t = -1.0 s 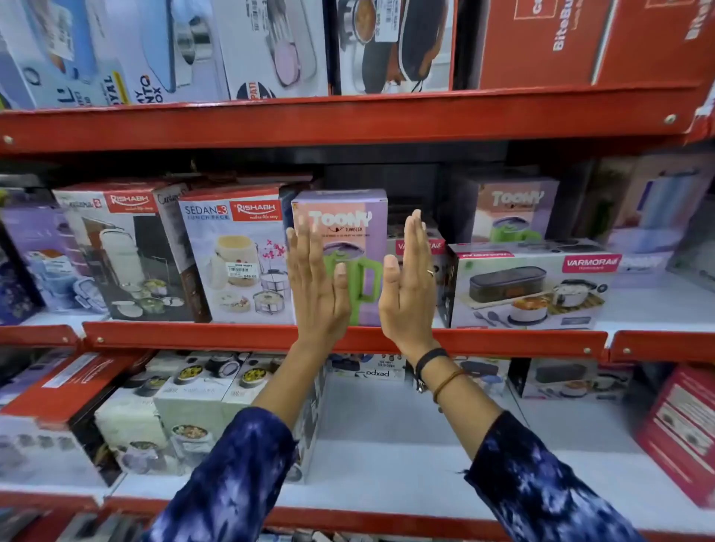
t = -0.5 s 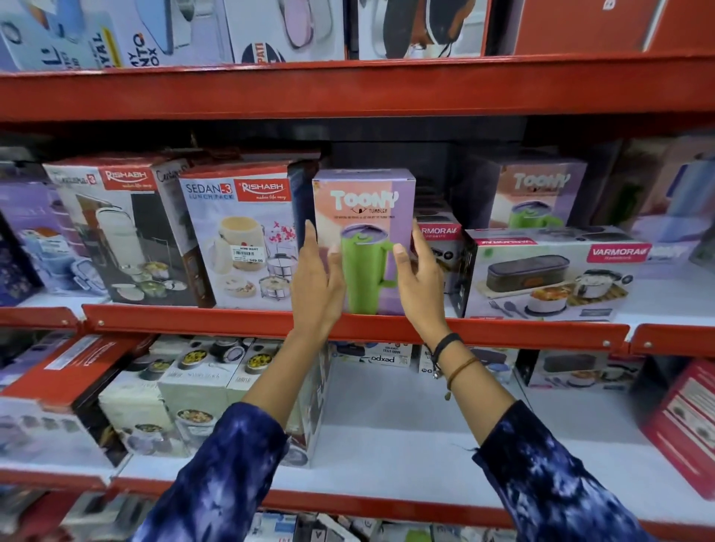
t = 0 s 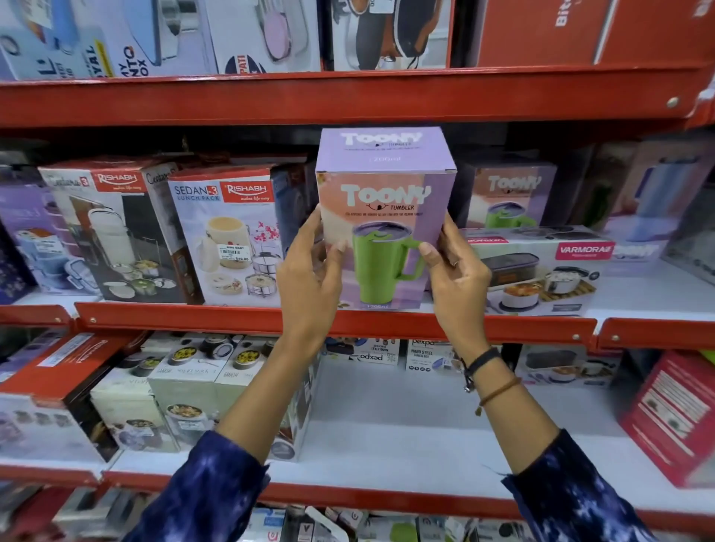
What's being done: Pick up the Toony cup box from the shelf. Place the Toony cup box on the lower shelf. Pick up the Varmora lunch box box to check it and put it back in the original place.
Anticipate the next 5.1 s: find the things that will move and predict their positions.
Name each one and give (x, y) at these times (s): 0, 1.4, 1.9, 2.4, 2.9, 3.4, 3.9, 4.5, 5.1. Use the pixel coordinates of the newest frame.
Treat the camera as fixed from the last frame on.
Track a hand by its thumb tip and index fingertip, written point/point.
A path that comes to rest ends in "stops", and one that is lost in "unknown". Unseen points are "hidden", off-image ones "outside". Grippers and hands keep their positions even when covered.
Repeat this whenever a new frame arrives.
purple Toony tumbler box: (382, 229) (442, 417) (440, 423) stops
white Varmora lunch box carton: (534, 274) (534, 274) (534, 274) (522, 264) (497, 307) (473, 345) (435, 271) (371, 271) (370, 273)
left hand: (340, 241)/(318, 206) (411, 437)/(407, 411) (460, 338)/(442, 315) (436, 278)/(433, 259) (394, 316)/(389, 297) (375, 349)/(368, 330) (337, 290)/(331, 261) (358, 294)/(325, 271) (390, 333)/(377, 305)
right hand: (422, 247)/(445, 213) (474, 434)/(478, 415) (565, 323)/(574, 302) (604, 267)/(600, 251) (592, 307)/(598, 284) (564, 350)/(565, 327) (512, 287)/(537, 254) (428, 287)/(449, 253) (458, 326)/(477, 298)

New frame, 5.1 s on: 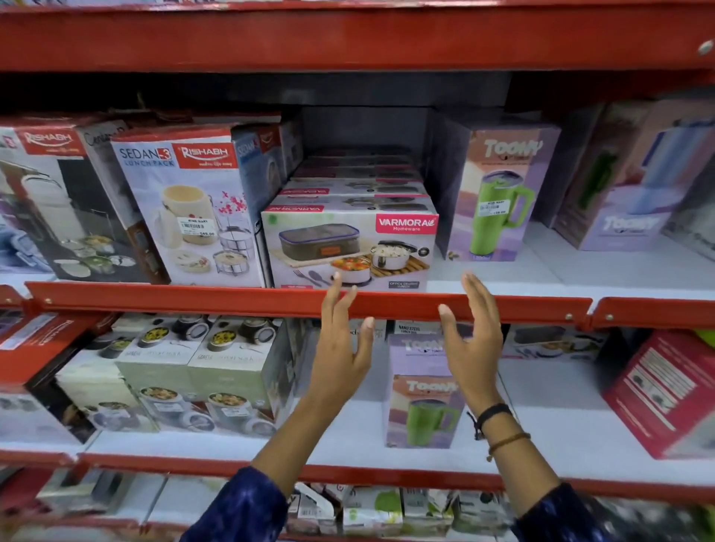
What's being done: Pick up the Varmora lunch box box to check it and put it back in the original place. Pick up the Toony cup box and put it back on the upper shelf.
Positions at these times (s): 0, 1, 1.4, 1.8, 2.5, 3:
purple Toony tumbler box: (425, 400) (449, 412) (449, 413) (476, 394) (544, 206) (507, 215)
left hand: (371, 314)/(357, 284) (411, 392)/(401, 377) (410, 377)/(398, 368) (432, 367)/(420, 342) (493, 226)/(484, 190) (476, 218)/(464, 181)
right hand: (445, 306)/(466, 276) (501, 404)/(503, 381) (506, 398)/(506, 377) (543, 387)/(551, 359) (588, 231)/(612, 199) (550, 221)/(564, 194)

